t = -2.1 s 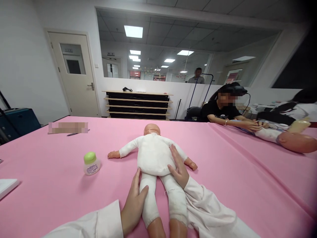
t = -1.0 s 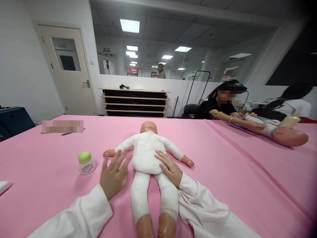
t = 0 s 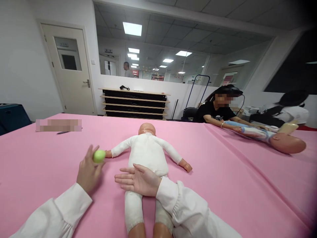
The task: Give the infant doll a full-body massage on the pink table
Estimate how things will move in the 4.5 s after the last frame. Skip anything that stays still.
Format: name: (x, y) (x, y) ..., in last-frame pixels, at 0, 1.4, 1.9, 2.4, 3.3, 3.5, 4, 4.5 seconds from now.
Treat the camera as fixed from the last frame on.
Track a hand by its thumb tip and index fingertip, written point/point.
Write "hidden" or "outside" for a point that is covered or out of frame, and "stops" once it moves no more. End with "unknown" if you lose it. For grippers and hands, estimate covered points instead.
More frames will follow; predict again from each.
left hand: (106, 162)/(100, 147) (129, 186)/(138, 171) (172, 210)/(177, 170) (171, 191)/(172, 160) (145, 150)/(146, 142) (143, 148)/(144, 141) (129, 144)/(131, 141) (139, 147)/(144, 144)
right hand: (133, 164)/(121, 170) (132, 162)/(120, 166) (158, 149)/(142, 142) unknown

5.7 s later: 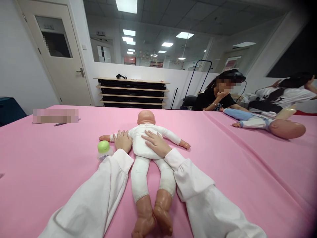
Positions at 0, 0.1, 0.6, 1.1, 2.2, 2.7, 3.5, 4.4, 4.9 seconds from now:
left hand: (128, 136)/(128, 131) (128, 136)/(128, 131) (128, 135)/(130, 131) (154, 146)/(159, 142) (143, 149)/(152, 144) (139, 141)/(139, 134) (138, 141)/(138, 134) (147, 130)/(147, 125) (128, 134)/(124, 129)
right hand: (145, 143)/(141, 136) (149, 139)/(146, 133) (157, 141)/(154, 134) (158, 140)/(153, 134) (155, 148)/(147, 144) (155, 143)/(154, 136) (157, 132)/(159, 127) (163, 134)/(159, 129) (169, 134)/(169, 131)

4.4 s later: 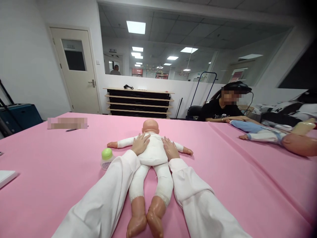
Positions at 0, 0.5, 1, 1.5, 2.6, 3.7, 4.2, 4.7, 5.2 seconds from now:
left hand: (148, 139)/(149, 134) (130, 142)/(127, 137) (130, 143)/(127, 139) (129, 143)/(127, 139) (129, 143)/(127, 139) (152, 158)/(155, 150) (147, 200)/(156, 198) (143, 177)/(149, 166) (140, 176)/(147, 174)
right hand: (164, 144)/(161, 138) (170, 144)/(171, 141) (150, 146)/(145, 141) (146, 164)/(139, 155) unknown

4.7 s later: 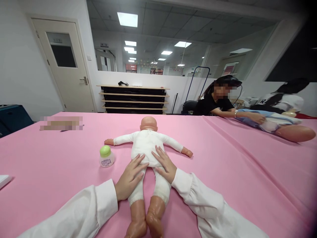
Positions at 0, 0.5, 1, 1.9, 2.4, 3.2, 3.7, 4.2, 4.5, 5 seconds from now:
left hand: (143, 172)/(148, 161) (140, 171)/(147, 169) (146, 196)/(156, 181) (148, 198)/(158, 192) (140, 174)/(142, 164) (141, 181)/(144, 193) (141, 181)/(144, 193) (137, 177)/(140, 188) (132, 163)/(137, 163) (143, 183)/(151, 175)
right hand: (154, 169)/(151, 153) (151, 198)/(141, 185) (157, 178)/(148, 174) (156, 178)/(149, 179) (156, 178)/(149, 178) (151, 189)/(145, 184) (154, 201)/(144, 194) (152, 195)/(143, 192) (147, 236)/(139, 218) (155, 182)/(147, 177)

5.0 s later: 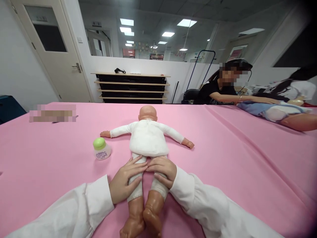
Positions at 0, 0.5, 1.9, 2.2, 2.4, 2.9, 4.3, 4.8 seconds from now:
left hand: (141, 177)/(150, 168) (134, 182)/(143, 187) (139, 151)/(141, 139) (151, 134)/(153, 127) (148, 138)/(149, 130) (128, 131)/(129, 128) (142, 137)/(145, 137) (143, 139)/(143, 142)
right hand: (154, 175)/(145, 170) (154, 172)/(147, 169) (150, 152)/(146, 140) (145, 137)/(141, 129) (146, 138)/(143, 129) (161, 130)/(161, 125) (148, 137)/(145, 137) (148, 137)/(148, 142)

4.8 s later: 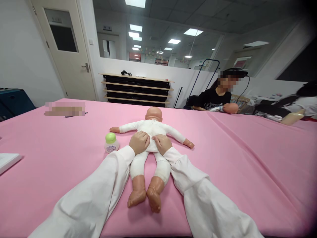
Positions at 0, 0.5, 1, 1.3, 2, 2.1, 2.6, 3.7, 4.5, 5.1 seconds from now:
left hand: (149, 138)/(148, 141) (149, 138)/(147, 142) (149, 137)/(149, 140) (149, 138)/(151, 136) (149, 137)/(152, 135) (149, 137)/(152, 134) (149, 131)/(150, 125) (143, 137)/(147, 138) (144, 136)/(145, 140) (164, 116)/(154, 110)
right hand: (154, 136)/(153, 141) (157, 137)/(154, 143) (161, 141)/(160, 133) (161, 143)/(157, 135) (159, 141)/(156, 134) (158, 136)/(156, 129) (156, 135)/(157, 126) (158, 139)/(154, 136) (164, 144)/(165, 140) (164, 142)/(163, 135)

